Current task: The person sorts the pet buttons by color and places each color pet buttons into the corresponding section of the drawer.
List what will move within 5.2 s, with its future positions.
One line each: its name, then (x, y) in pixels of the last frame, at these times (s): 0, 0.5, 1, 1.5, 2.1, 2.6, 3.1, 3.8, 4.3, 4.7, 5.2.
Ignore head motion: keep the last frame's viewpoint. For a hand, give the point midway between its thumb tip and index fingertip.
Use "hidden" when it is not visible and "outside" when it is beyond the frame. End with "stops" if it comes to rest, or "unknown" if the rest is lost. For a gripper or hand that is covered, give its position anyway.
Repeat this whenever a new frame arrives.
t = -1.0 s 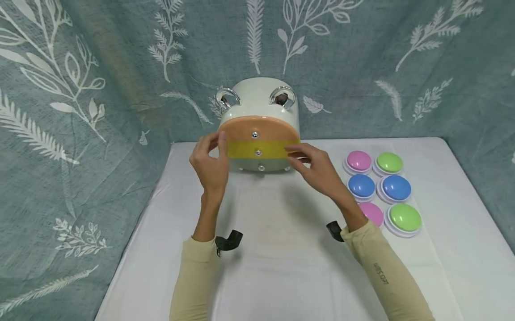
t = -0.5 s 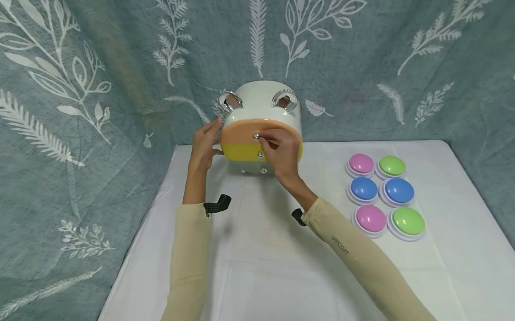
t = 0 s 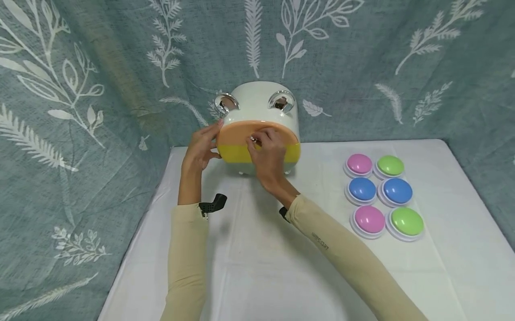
orange drawer: (257, 134) (253, 144) (253, 150) (254, 152) stops
pink pet button: (359, 165) (359, 165) (359, 165) (359, 165) (359, 165) (355, 165) (333, 129) (233, 136) (229, 142) (225, 148) (236, 146)
right hand: (239, 138) (236, 153) (234, 165) (238, 164) (333, 145) (337, 163) (318, 128) (225, 133) (222, 143) (223, 149) (268, 141)

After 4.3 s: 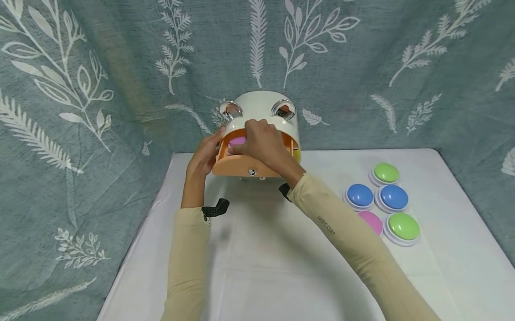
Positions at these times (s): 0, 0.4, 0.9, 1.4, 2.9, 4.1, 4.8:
orange drawer: (252, 162) (252, 162) (252, 162) (252, 162) (252, 162) (252, 162) (259, 148)
pink pet button: (369, 224) (369, 224) (369, 224) (368, 222) (293, 142) (282, 142) (282, 142)
right hand: (227, 148) (227, 153) (272, 145) (345, 206) (277, 141) unknown

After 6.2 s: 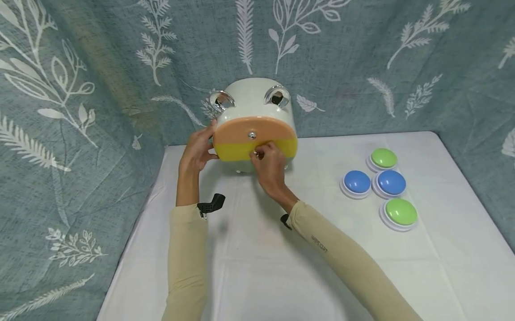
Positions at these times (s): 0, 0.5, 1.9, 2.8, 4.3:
yellow drawer: (255, 151) (254, 163) (253, 170) stops
blue pet button: (356, 183) (356, 183) (356, 183) (352, 181) (253, 151)
right hand: (243, 154) (242, 172) (284, 157) (335, 179) (241, 152)

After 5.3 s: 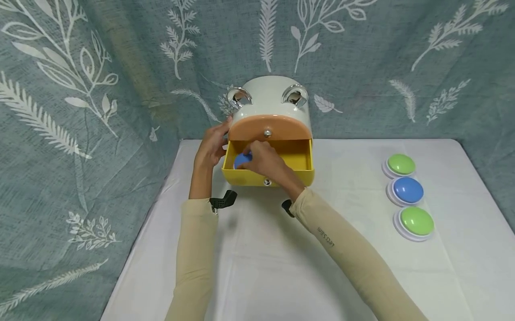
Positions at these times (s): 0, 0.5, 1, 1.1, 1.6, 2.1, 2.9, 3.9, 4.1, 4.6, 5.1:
blue pet button: (244, 162) (256, 162) stops
blue pet button: (406, 191) (406, 191) (406, 191) (406, 191) (404, 188) (405, 186) (309, 149) (297, 168) (302, 162) stops
right hand: (232, 165) (240, 151) (346, 131) (360, 145) (382, 184) (383, 181) (283, 148) (275, 162) (271, 151) (253, 180) (256, 166)

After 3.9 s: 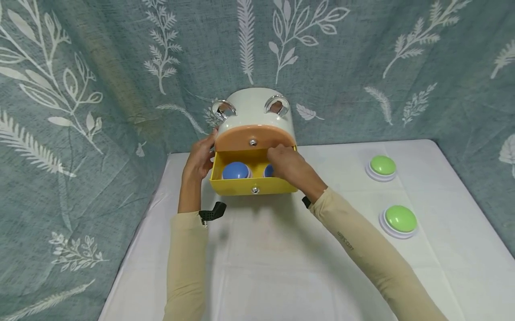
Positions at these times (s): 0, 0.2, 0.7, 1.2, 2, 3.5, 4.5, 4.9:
yellow drawer: (255, 176) (255, 176) (255, 176) (257, 166) (256, 157) stops
gray-green drawer: hidden hidden hidden hidden (256, 173) (256, 173) (258, 180) (259, 187)
left hand: (210, 130) (210, 130) (210, 130) (210, 130) (210, 133) (210, 133) (215, 139) (215, 139)
right hand: (262, 169) (256, 158) (240, 188) (243, 174) (249, 168) (248, 175) (248, 187) (248, 200)

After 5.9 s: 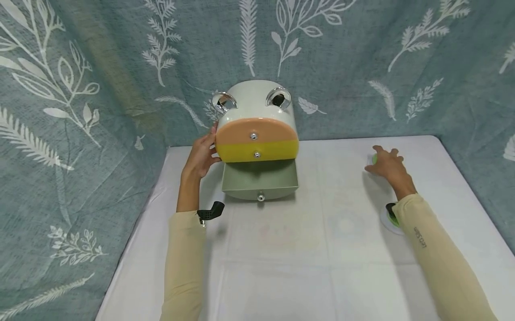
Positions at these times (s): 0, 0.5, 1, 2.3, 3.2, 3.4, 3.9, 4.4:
green pet button: (381, 161) (375, 161) (301, 166) (255, 181) stops
green pet button: (395, 218) (395, 218) (395, 218) (395, 218) (395, 214) (394, 214) (380, 191) (296, 168)
right hand: (357, 158) (354, 160) (288, 164) (251, 172) (377, 210) (380, 212) (361, 188) (284, 169)

